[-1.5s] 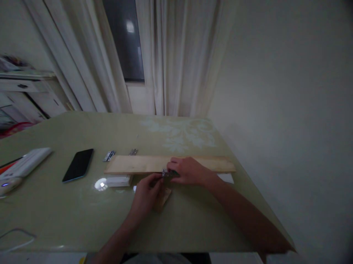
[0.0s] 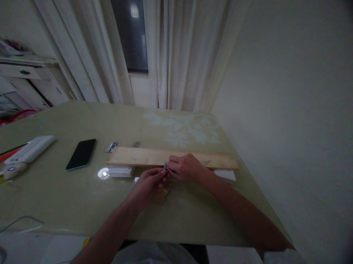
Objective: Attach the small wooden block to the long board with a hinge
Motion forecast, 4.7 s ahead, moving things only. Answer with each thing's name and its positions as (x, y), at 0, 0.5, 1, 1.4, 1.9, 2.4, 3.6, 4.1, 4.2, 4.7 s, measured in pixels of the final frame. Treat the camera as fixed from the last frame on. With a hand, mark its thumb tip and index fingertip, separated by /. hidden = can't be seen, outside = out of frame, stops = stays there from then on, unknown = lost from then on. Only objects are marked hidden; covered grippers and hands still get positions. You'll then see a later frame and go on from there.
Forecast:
green-handled screwdriver: hidden (179, 168) (180, 165) (180, 161) (180, 157) (180, 159) (181, 157) (171, 148) (151, 142) (117, 136)
left hand: (170, 172)/(168, 173) (171, 171)/(169, 171) (177, 172)/(173, 173) (178, 169)/(174, 172) (176, 171)/(173, 173) (175, 169)/(173, 171) (173, 168)/(172, 169) (171, 170)/(168, 171) (170, 170)/(170, 171) (169, 172)/(170, 171)
right hand: (169, 170)/(172, 168) (175, 170)/(176, 169) (176, 169)/(174, 169) (173, 166)/(171, 167) (174, 164)/(173, 167) (175, 168)/(172, 167) (176, 167)/(172, 166) (163, 151)/(162, 150) (145, 145)/(143, 145) (116, 140)/(115, 140)

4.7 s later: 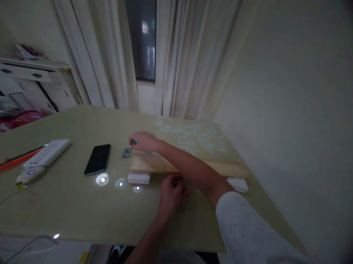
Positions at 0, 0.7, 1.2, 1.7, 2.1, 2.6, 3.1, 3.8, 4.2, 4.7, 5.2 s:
green-handled screwdriver: (134, 143) (216, 184) (219, 186) (194, 184) (211, 179) (193, 157) (195, 157) (191, 156) (189, 155) (189, 152) (191, 151)
left hand: (184, 180)/(185, 179) (187, 179)/(185, 180) (187, 178)/(185, 179) (181, 182)/(185, 180) (180, 174)/(180, 171) stops
right hand: (133, 147)/(132, 147) (189, 178)/(189, 179) (190, 178)/(189, 180) (188, 179)/(189, 179) (201, 174)/(201, 176) (194, 133)/(195, 145) (197, 131)/(197, 143) (189, 140)/(187, 142) (186, 149)/(187, 148) (182, 147)/(188, 144) (184, 139)/(195, 145)

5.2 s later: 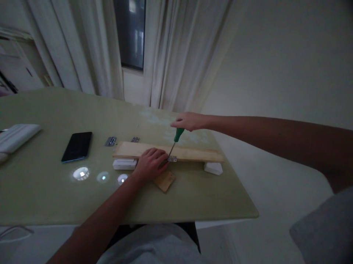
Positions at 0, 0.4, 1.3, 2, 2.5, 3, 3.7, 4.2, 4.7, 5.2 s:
right hand: (170, 127)/(180, 133) (172, 132)/(175, 133) (171, 135)/(170, 135) (170, 138)/(166, 135) (167, 134)/(174, 133) (171, 132)/(175, 130) (169, 125)/(175, 129) (171, 133)/(168, 130) (176, 129)/(183, 128) (173, 124)/(181, 128)

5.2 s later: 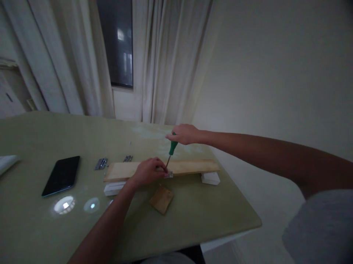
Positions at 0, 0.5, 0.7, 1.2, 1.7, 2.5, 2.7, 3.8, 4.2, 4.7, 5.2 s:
left hand: (165, 174)/(166, 173) (165, 177)/(165, 172) (165, 179)/(164, 172) (164, 179)/(164, 172) (165, 176)/(163, 172) (165, 172)/(165, 172) (166, 172)/(165, 172) (166, 171)/(164, 173) (169, 162)/(168, 165) (170, 166)/(167, 163) (172, 166)/(171, 164)
right hand: (165, 139)/(174, 142) (164, 149)/(161, 148) (167, 138)/(170, 140) (166, 148)/(163, 145) (162, 137)/(170, 138) (164, 143)/(171, 143) (164, 146)/(158, 145) (164, 139)/(164, 142) (158, 145)/(163, 141) (161, 144)/(165, 139) (165, 146)/(167, 138)

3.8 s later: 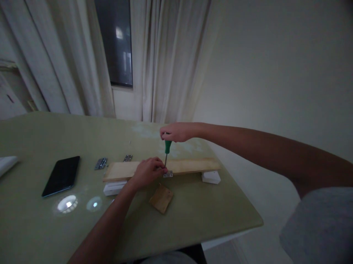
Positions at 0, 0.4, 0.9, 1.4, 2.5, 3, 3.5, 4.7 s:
green-handled screwdriver: (167, 149) (166, 149) (170, 144) stops
left hand: (166, 169)/(164, 172) (169, 161)/(168, 163) (170, 164)/(167, 162) (172, 164)/(171, 163) (169, 160)/(168, 164) (170, 159)/(169, 163) (171, 161)/(168, 165) (172, 163)/(173, 162)
right hand: (163, 137)/(164, 141) (157, 143)/(163, 140) (160, 142)/(165, 138) (164, 144)/(167, 136) stops

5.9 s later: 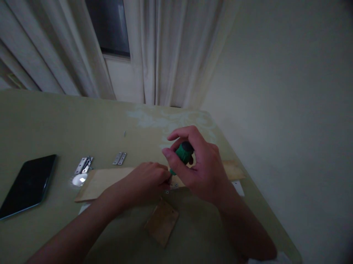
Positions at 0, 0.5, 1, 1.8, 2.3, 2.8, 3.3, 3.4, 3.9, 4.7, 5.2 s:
green-handled screwdriver: (181, 158) (180, 156) (181, 157) (177, 155) (179, 156) (179, 156) (182, 161) (181, 158) (183, 157) (186, 158) (193, 161)
right hand: (166, 152)/(169, 142) (167, 151)/(174, 143) (165, 155)/(172, 143) (163, 156)/(172, 144) (164, 157)/(172, 142) (163, 158)/(172, 143) (164, 158)/(172, 143) (164, 157)/(172, 143) (172, 149)/(176, 143) (175, 147)/(183, 152) (183, 148)/(190, 151)

